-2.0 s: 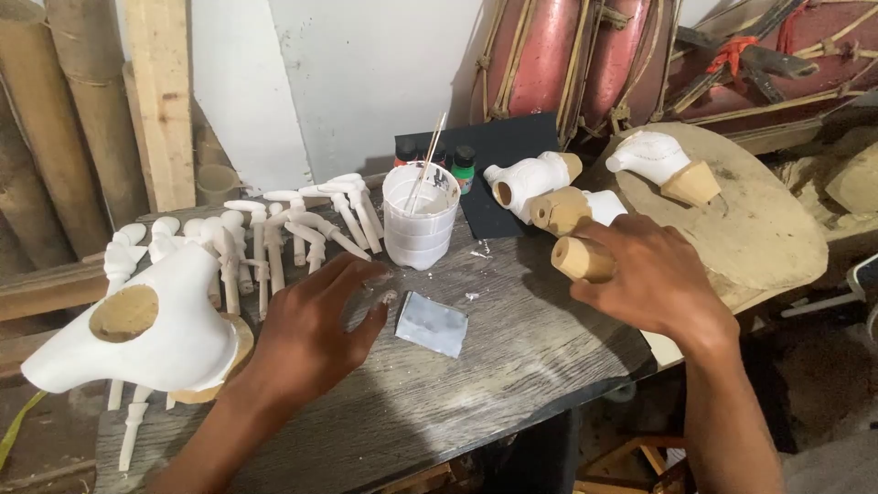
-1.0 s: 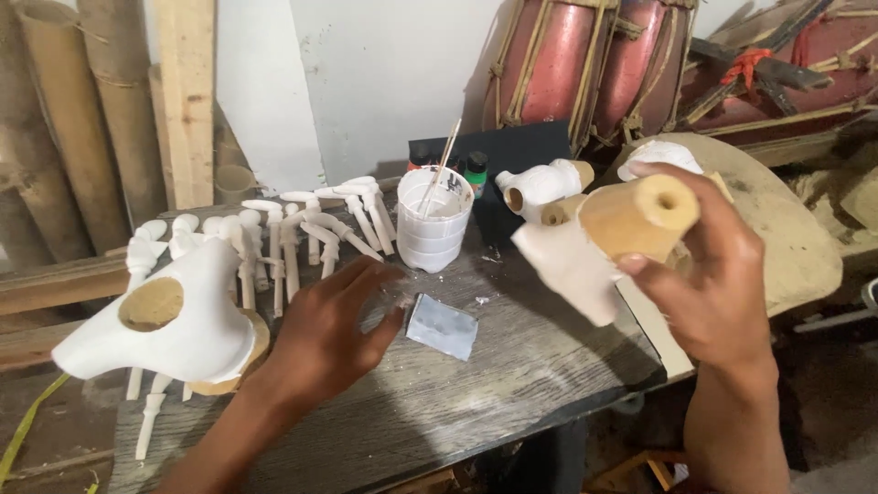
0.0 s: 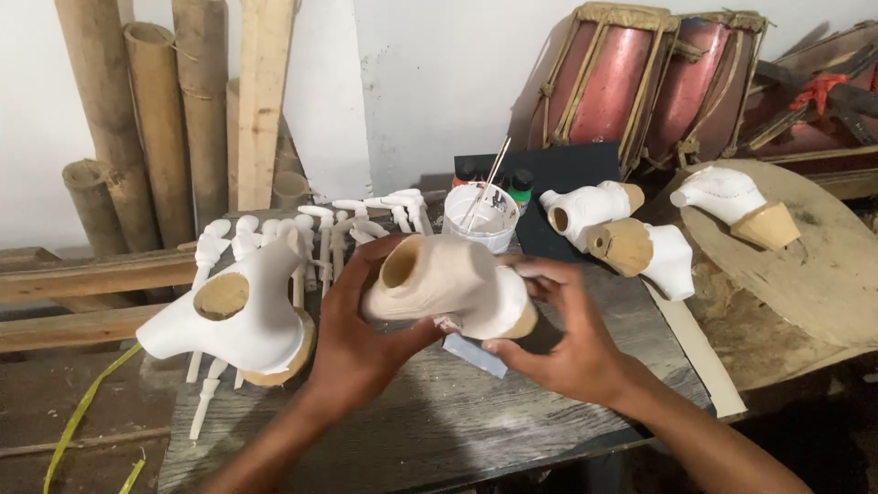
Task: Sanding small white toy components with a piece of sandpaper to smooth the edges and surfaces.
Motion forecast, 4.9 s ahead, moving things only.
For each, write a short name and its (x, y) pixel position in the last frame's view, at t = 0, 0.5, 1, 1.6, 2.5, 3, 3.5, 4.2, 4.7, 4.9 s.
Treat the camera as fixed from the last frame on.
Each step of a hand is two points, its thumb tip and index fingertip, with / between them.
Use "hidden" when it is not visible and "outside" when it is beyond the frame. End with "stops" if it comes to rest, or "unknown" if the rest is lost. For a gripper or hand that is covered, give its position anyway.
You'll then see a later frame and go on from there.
white wooden puppet torso: (450, 285) (451, 290) (434, 283) (412, 281) (413, 285) (422, 288) (437, 295) (430, 289) stops
gray piece of sandpaper: (473, 355) hidden hidden (462, 336) (477, 296) (481, 291) (482, 302) (478, 296) (490, 278) (475, 282)
left hand: (446, 323)/(407, 242) (462, 326)/(417, 236) (448, 329)/(414, 226) (439, 312)/(397, 232) (435, 330)/(405, 238) (428, 330)/(416, 241) (428, 316)/(448, 247) (430, 330)/(434, 263) (438, 337)/(436, 266) (440, 339)/(435, 269)
right hand: (491, 354)/(521, 268) (453, 359)/(459, 282) (434, 349)/(458, 276) (473, 363)/(468, 315) (483, 313)/(464, 275) (487, 308)/(471, 272) (491, 299)/(468, 278) (497, 303)/(466, 275) (498, 271)/(489, 259) (479, 282)/(470, 262)

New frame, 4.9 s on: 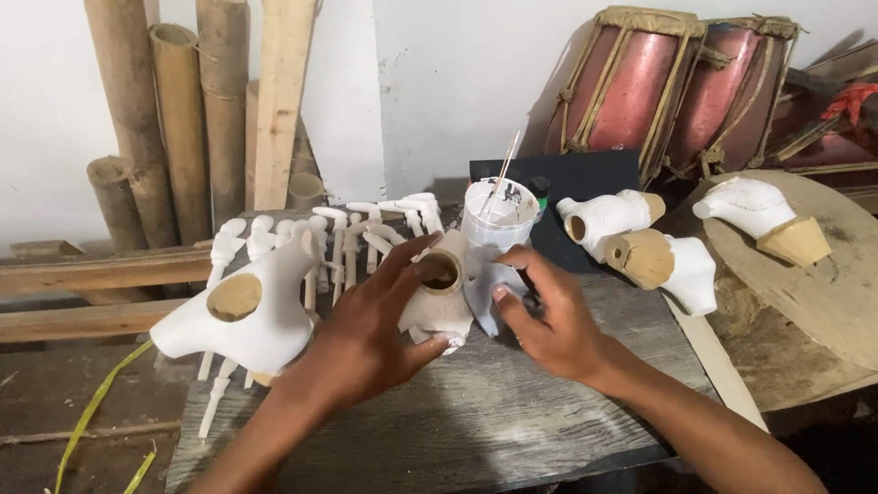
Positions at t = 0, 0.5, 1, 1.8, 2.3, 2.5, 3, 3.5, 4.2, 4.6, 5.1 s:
gray piece of sandpaper: (490, 290) (484, 314) (494, 282) (476, 303) (490, 279) (479, 291) (479, 275) (483, 275) (480, 292) (509, 260) (513, 279)
left hand: (452, 346)/(449, 275) (450, 343)/(450, 268) (442, 331)/(453, 265) (456, 332)/(455, 261) (460, 327)/(456, 250) (457, 322)/(457, 246) (467, 327)/(460, 245) (466, 324)/(461, 245) (458, 320)/(457, 250) (452, 323)/(455, 248) (450, 321)/(455, 248)
right hand: (494, 289)/(484, 268) (490, 314)/(493, 317) (486, 309)/(480, 308) (473, 355)/(468, 343) (504, 291)/(485, 297) (477, 322)/(467, 311) (477, 304)/(472, 297) (490, 287)/(482, 288) (489, 304)/(475, 306) (519, 258)/(513, 240) (515, 283)/(523, 300)

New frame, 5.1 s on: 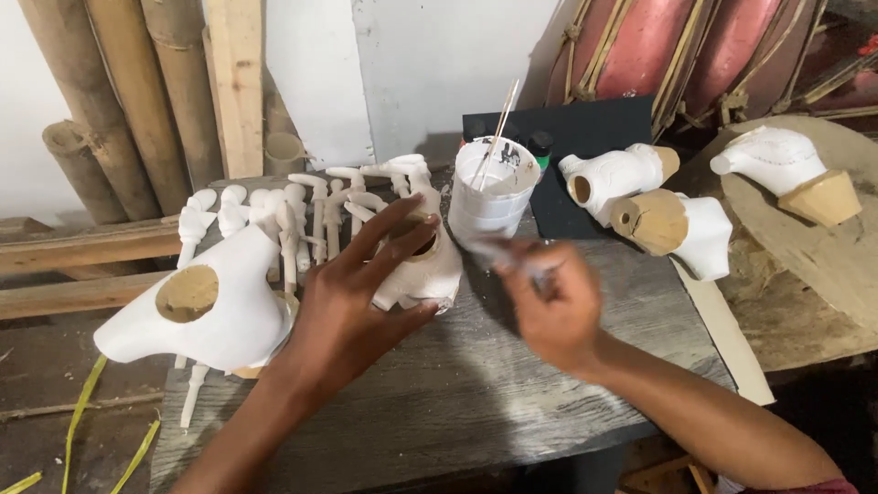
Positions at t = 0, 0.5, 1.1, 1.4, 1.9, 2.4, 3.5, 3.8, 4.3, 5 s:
gray piece of sandpaper: (505, 258) (452, 301) (455, 260) (450, 254) (444, 258) (440, 274) (449, 240) (451, 240) (462, 245) (473, 246)
left hand: (434, 306)/(436, 225) (440, 299)/(418, 216) (438, 290)/(423, 222) (434, 299)/(426, 226) (439, 289)/(423, 225) (429, 282)/(416, 225) (446, 295)/(420, 221) (437, 288)/(418, 222) (440, 288)/(421, 228) (445, 290)/(431, 226)
right hand: (507, 263)/(515, 283) (443, 315)/(442, 303) (482, 266)/(454, 245) (478, 281)/(453, 249) (486, 277)/(444, 247) (443, 289)/(438, 267) (437, 286)/(443, 244) (488, 280)/(449, 245) (481, 277)/(453, 235) (493, 262)/(480, 278)

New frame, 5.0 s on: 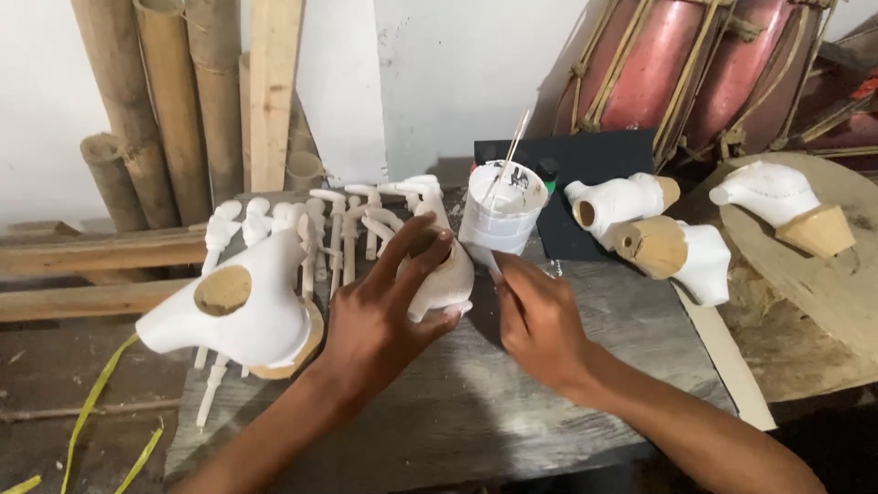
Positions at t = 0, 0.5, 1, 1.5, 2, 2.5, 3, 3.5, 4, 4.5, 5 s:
right hand: (503, 275)/(490, 291) (502, 283)/(481, 254) (495, 290)/(474, 262) (499, 279)/(494, 293) (502, 286)/(500, 302) (487, 271)/(470, 244) (495, 280)/(479, 259) (494, 279)/(480, 266) (493, 282)/(483, 274) (490, 285)/(497, 303) (490, 283)/(491, 298)

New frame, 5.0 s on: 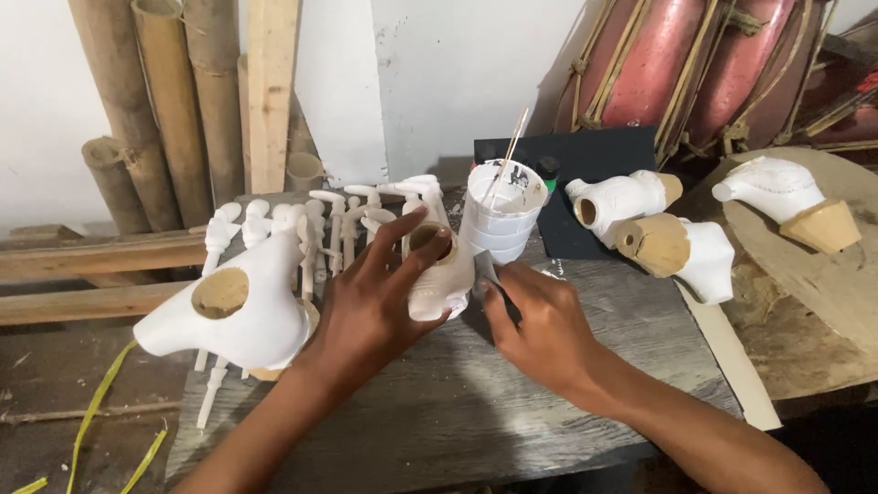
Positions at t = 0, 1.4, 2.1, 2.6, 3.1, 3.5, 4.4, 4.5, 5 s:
right hand: (491, 285)/(492, 300) (487, 290)/(500, 311) (488, 285)/(492, 293) (490, 281)/(501, 292) (492, 277)/(507, 302) (493, 275)/(506, 297) (492, 273)/(486, 265) (501, 277)/(481, 262) (497, 268)/(474, 254)

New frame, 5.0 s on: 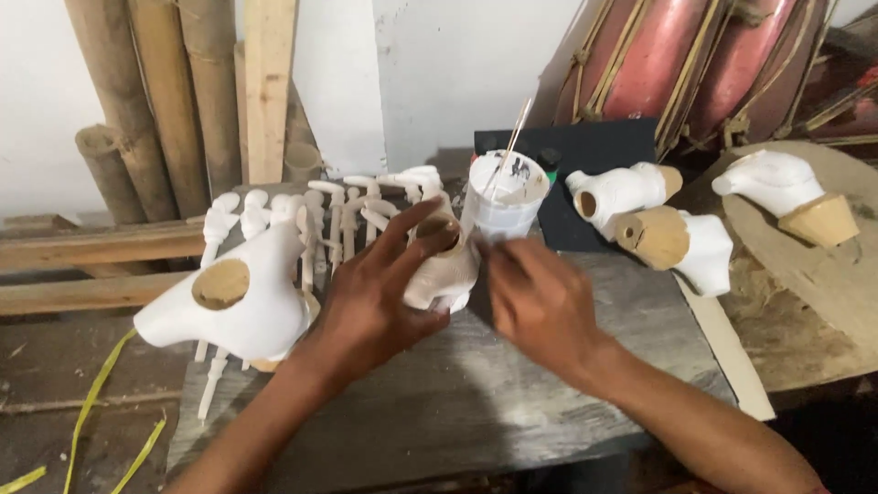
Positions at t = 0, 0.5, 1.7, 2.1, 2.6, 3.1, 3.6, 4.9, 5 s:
gray piece of sandpaper: (480, 248) (486, 271) (472, 288) (476, 297) (471, 294) (486, 255) (491, 243) stops
right hand: (502, 259)/(479, 244) (477, 270)/(470, 255) (489, 276)/(469, 270) (483, 302)/(467, 289) (482, 293)/(458, 284) (499, 267)/(485, 250) (499, 261)/(492, 270) stops

